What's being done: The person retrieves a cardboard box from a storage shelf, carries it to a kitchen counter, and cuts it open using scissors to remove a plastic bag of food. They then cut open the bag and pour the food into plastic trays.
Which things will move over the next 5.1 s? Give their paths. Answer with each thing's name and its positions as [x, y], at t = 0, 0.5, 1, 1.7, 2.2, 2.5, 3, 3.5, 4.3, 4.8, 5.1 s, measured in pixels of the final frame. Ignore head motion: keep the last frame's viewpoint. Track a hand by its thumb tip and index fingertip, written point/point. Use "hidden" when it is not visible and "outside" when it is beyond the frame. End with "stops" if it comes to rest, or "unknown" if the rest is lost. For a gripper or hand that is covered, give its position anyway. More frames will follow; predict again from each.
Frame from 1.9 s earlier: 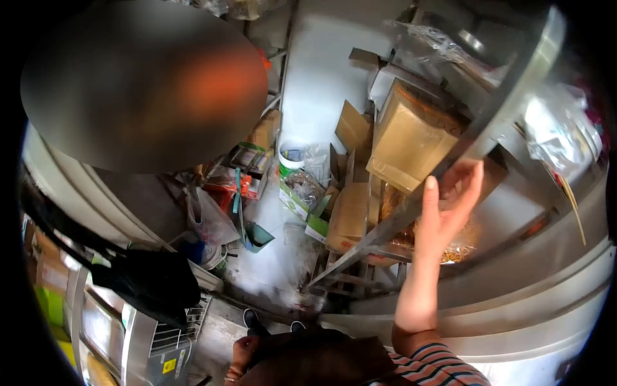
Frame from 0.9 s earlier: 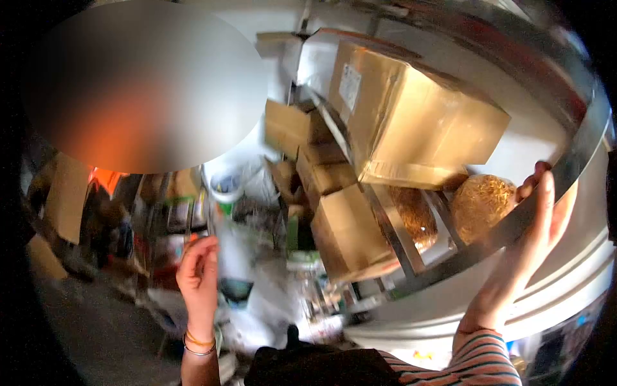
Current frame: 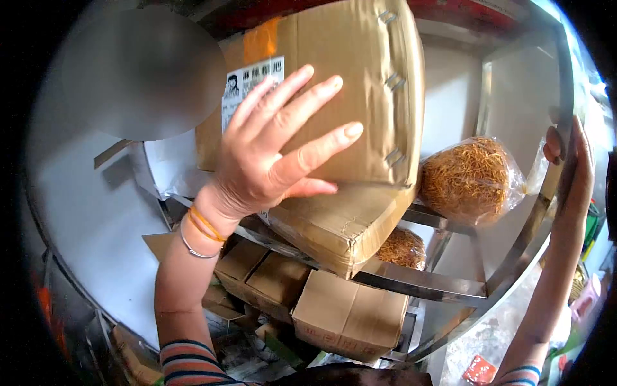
flat cardboard box with shipping label: [342, 222] [311, 204] [303, 262] outside [370, 383] outside [432, 368] [522, 342] outside [516, 369] [542, 332]
large cardboard box with orange tape: [313, 101] [294, 73] [308, 83] [318, 133] [302, 164] [302, 164] [302, 164] hidden hidden hidden hidden
left hand: [332, 195]/[351, 125] [305, 146]/[314, 75] [317, 177]/[320, 106] [266, 221]/[269, 192] [264, 343]/[267, 316] [265, 373]/[264, 345] [371, 313]/[359, 284] [492, 295]/[486, 273] [494, 347]/[493, 351] [508, 341]/[501, 347] [523, 310]/[515, 324]
right hand: [572, 118]/[556, 117] [343, 274]/[312, 219] [344, 353]/[308, 329] outside outside outside unknown

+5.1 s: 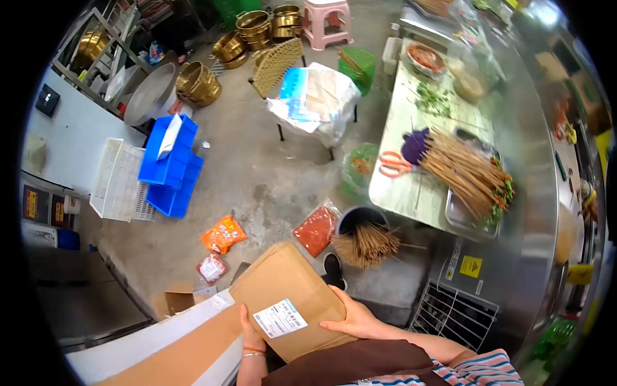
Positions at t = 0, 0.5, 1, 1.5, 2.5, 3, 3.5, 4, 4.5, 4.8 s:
flat cardboard box with shipping label: [291, 303] [207, 287] [198, 115] [204, 72] [205, 18] outside outside outside outside outside
orange-handled scissors: [400, 166] [400, 166] [399, 172] [377, 182] [224, 2] outside outside outside outside outside
left hand: [240, 306]/[257, 296] [146, 309]/[165, 290] [157, 118]/[154, 116] [158, 63]/[174, 68] [180, 21]/[188, 27] outside outside outside outside outside
right hand: [323, 325]/[331, 287] [260, 246]/[251, 223] [393, 168]/[398, 183] [371, 181]/[374, 188] [213, 10]/[229, 10] outside outside outside outside outside

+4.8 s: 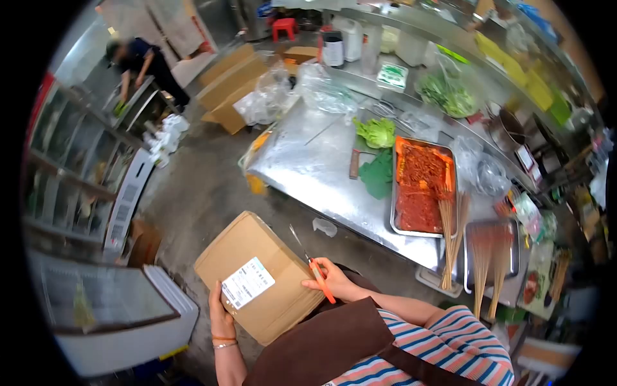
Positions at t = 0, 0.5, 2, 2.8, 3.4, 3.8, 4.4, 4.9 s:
flat cardboard box with shipping label: [258, 277] [277, 171] [290, 151] stops
orange-handled scissors: [313, 267] [316, 188] [365, 161] [374, 165] [370, 181] [376, 174] [355, 172] [337, 210]
left hand: [215, 282]/[222, 275] [251, 147]/[256, 150] [268, 175]/[266, 153] [267, 176]/[264, 153] [271, 176]/[267, 155] [265, 186]/[249, 175] [270, 180]/[270, 186] [255, 181]/[244, 170]
right hand: [302, 283]/[308, 266] [303, 189]/[316, 188] [362, 153]/[368, 157] [372, 157]/[370, 161] [364, 175]/[366, 174] [376, 163]/[375, 165] [353, 179]/[353, 179] [327, 211]/[335, 206]

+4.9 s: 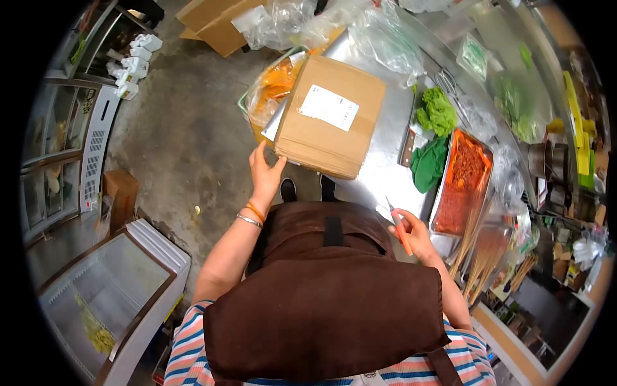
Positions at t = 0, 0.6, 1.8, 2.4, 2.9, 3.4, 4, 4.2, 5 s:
flat cardboard box with shipping label: [330, 116] [331, 117] [323, 117] [359, 115] [375, 122] [378, 124] [395, 114] stops
orange-handled scissors: [398, 226] [366, 224] [358, 174] [386, 183] [414, 197] [428, 208] [393, 175] [392, 176] [404, 166]
left hand: [283, 158]/[264, 140] [312, 159]/[317, 128] [303, 143]/[291, 122] [355, 164]/[336, 127] [377, 175]/[360, 124] [384, 175]/[367, 130] [396, 185]/[396, 177] [396, 184]/[394, 178] [401, 186]/[402, 173]
right hand: [389, 229]/[392, 214] [367, 223]/[359, 223] [350, 172]/[356, 169] [387, 189]/[380, 178] [435, 198]/[398, 198] [420, 213]/[422, 198] [393, 198]/[414, 174] [391, 204]/[413, 177] [408, 170]/[402, 161]

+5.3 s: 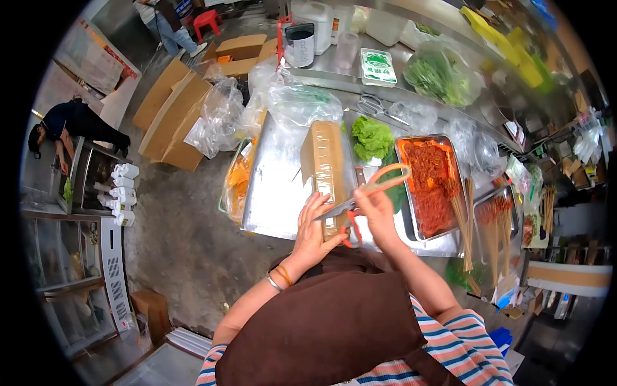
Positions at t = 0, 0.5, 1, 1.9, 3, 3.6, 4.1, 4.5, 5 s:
flat cardboard box with shipping label: [325, 174] [324, 181] [323, 183] [321, 185] [339, 191] [321, 183] [313, 183] [322, 184] [316, 187]
orange-handled scissors: [357, 200] [351, 116] [337, 112] [346, 191] [366, 254] [371, 210] [371, 222] stops
left hand: [345, 237]/[335, 206] [340, 233]/[316, 195] [342, 236]/[317, 196] [343, 242]/[315, 193] [349, 196]/[351, 175] [328, 205]/[303, 174] [308, 203]/[292, 172] [315, 197]/[311, 188] [276, 197]/[278, 187]
right hand: [357, 191]/[354, 192] [354, 126]/[361, 122] [345, 129]/[348, 121] [358, 205]/[362, 198] [365, 268]/[372, 266] [357, 209]/[369, 201] [316, 196]/[332, 171] [321, 189]/[348, 155] [356, 190]/[354, 159]

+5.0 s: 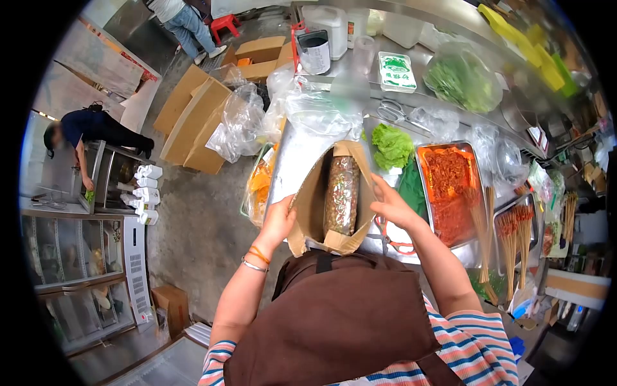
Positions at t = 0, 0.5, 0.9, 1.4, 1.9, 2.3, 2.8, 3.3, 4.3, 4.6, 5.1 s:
flat cardboard box with shipping label: [334, 200] [337, 196] [339, 198] [337, 195] [338, 197] [332, 197] [313, 191] [303, 200] [266, 219] [279, 214] [284, 204]
clear plastic bag of food: [341, 195] [341, 195] [341, 195] [341, 195] [341, 195] [341, 195] [325, 192] [268, 188] [227, 252] [237, 241] [224, 224]
left hand: [294, 209]/[296, 198] [292, 208]/[293, 191] [334, 152]/[333, 142] [320, 148]/[326, 147] [293, 168]/[298, 165] [268, 193]/[272, 186] [340, 171]/[312, 149] [292, 196]/[279, 177] [246, 278]/[213, 246] [254, 273]/[221, 236] [236, 255]/[209, 217]
right hand: [373, 204]/[372, 171] [377, 206]/[368, 180] [364, 181]/[372, 147] [365, 153]/[350, 143] [374, 163]/[367, 151] [371, 156]/[364, 144] [347, 155]/[346, 139] [360, 167]/[362, 162] [324, 181]/[298, 175] [339, 179]/[315, 177] [349, 196]/[321, 195]

